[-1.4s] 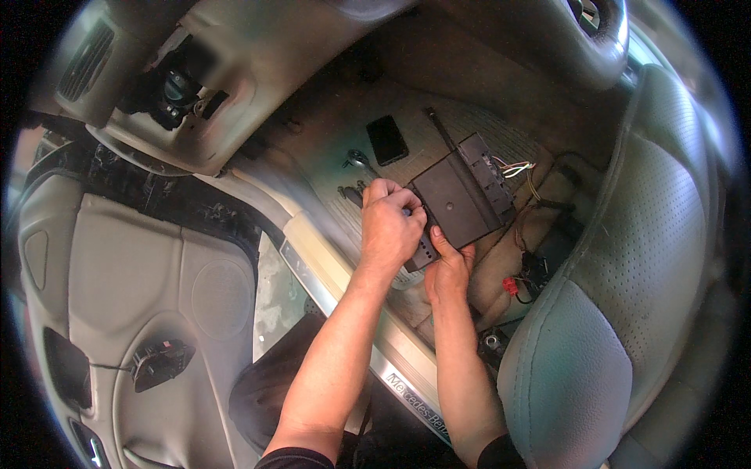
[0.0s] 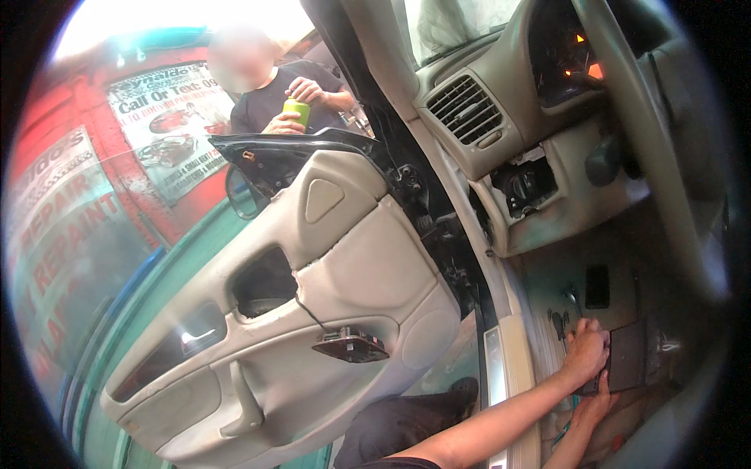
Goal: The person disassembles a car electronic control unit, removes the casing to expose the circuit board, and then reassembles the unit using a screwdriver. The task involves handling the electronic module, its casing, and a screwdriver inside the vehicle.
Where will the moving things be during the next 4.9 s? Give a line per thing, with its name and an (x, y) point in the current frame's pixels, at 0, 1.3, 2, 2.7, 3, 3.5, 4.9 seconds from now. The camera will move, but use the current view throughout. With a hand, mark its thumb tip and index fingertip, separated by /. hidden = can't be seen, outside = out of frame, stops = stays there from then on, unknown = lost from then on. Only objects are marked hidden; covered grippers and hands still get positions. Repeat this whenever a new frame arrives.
left hand: (603, 350)/(602, 346) (598, 352)/(598, 346) (596, 351)/(596, 345) (592, 369)/(593, 353) (592, 362)/(592, 352) (595, 337)/(593, 334) (597, 342)/(597, 335)
right hand: (608, 370)/(615, 365) (596, 372)/(614, 365) stops

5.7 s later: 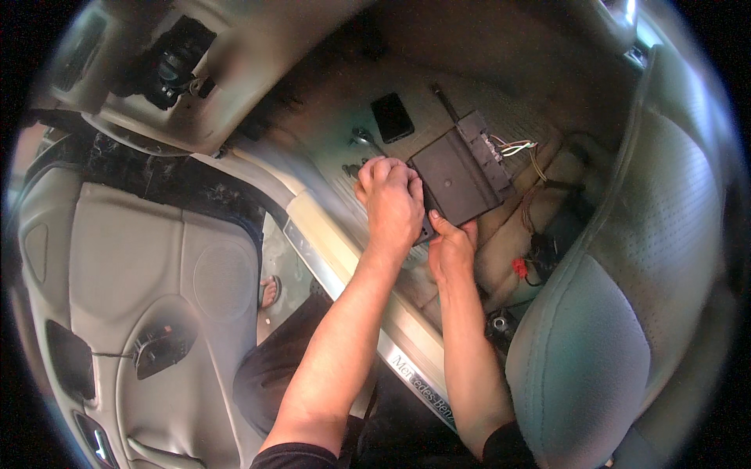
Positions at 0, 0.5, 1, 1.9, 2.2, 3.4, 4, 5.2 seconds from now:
left hand: (416, 184)/(410, 178) (419, 183)/(411, 175) (417, 182)/(408, 174) (423, 194)/(418, 187) (423, 188)/(419, 181) (417, 184)/(415, 178) (418, 186)/(415, 179) (383, 166)/(353, 134)

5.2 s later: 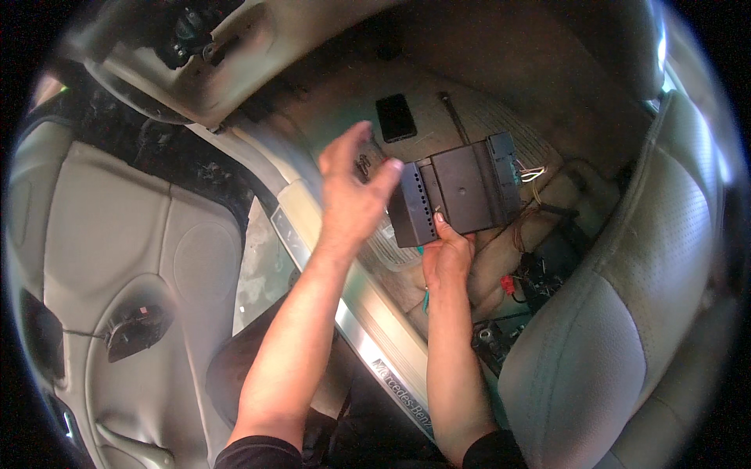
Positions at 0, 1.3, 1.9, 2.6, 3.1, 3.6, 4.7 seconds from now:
black electronic control unit: (454, 191) (470, 193) stops
left hand: (392, 167)/(366, 129) (449, 198)/(444, 199) (432, 174)/(425, 166) (428, 176)/(426, 168) (431, 193)/(429, 185) (437, 197)/(435, 191) (437, 203)/(434, 197)
right hand: (437, 216)/(460, 199) (447, 224)/(465, 208) (442, 215)/(450, 203) (440, 215)/(459, 206) (443, 217)/(468, 206) stops

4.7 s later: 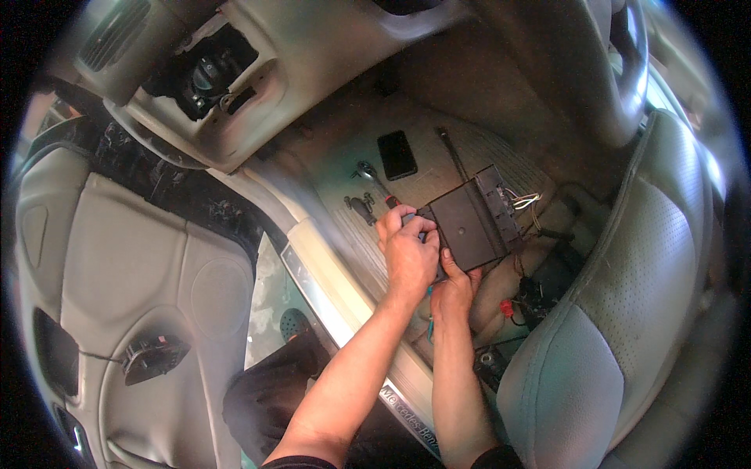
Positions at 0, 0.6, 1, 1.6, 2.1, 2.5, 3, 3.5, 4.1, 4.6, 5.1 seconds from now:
black-handled screwdriver: (366, 215) (366, 215) (366, 215) (366, 215) (366, 215) (366, 215) (366, 215) (366, 215) (366, 215) (366, 215) (357, 230)
left hand: (433, 234)/(430, 229) (430, 232)/(428, 227) (431, 230)/(426, 226) (430, 228)/(423, 221) (432, 231)/(428, 224) (432, 231)/(426, 222) (438, 233)/(436, 227) (445, 236)/(436, 211) (336, 234)/(333, 215) (363, 225)/(368, 219) (371, 226)/(375, 222)
right hand: (444, 251)/(465, 237) (441, 251)/(461, 236) (440, 251)/(461, 235) (439, 248)/(458, 233) (441, 250)/(459, 237) (438, 253)/(461, 238) (447, 251)/(462, 242) (452, 252)/(466, 238) (463, 241)/(463, 232) stops

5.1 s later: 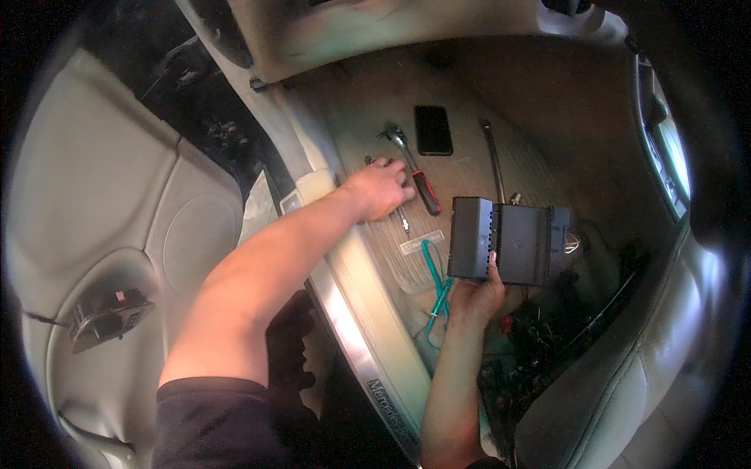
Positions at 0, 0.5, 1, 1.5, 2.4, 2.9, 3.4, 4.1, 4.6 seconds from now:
black electronic control unit: (508, 242) (505, 242) (501, 241) (494, 233) stops
black-handled screwdriver: (397, 205) (385, 182) (421, 204) outside (465, 338) (496, 304) (494, 296) stops
left hand: (395, 200)/(399, 197) (400, 202)/(405, 198) (391, 164)/(383, 164) (363, 435)/(364, 438) (439, 345)/(440, 316) (470, 304)/(468, 287) (473, 297)/(469, 281) (475, 291)/(473, 282) (473, 290)/(474, 284)
right hand: (493, 255)/(494, 243) (493, 256)/(492, 243) (487, 256)/(508, 253) (479, 248)/(501, 244) (480, 248)/(495, 242) stops

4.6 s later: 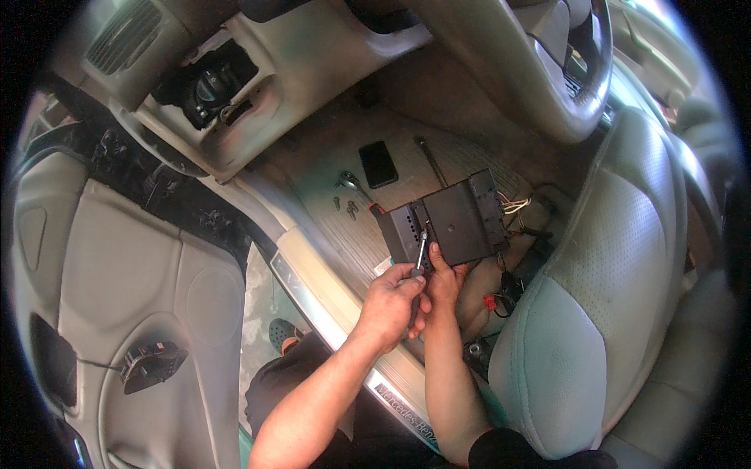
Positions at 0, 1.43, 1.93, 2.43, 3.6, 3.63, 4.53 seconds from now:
black-handled screwdriver: (418, 272) (417, 270) (402, 254) (381, 244) (377, 236) (377, 236) hidden
left hand: (421, 278)/(426, 274) (419, 276)/(425, 274) (408, 259)/(412, 257) (376, 261)/(377, 247) (428, 236)/(425, 235) (428, 236)/(425, 234) (418, 216)/(415, 209)

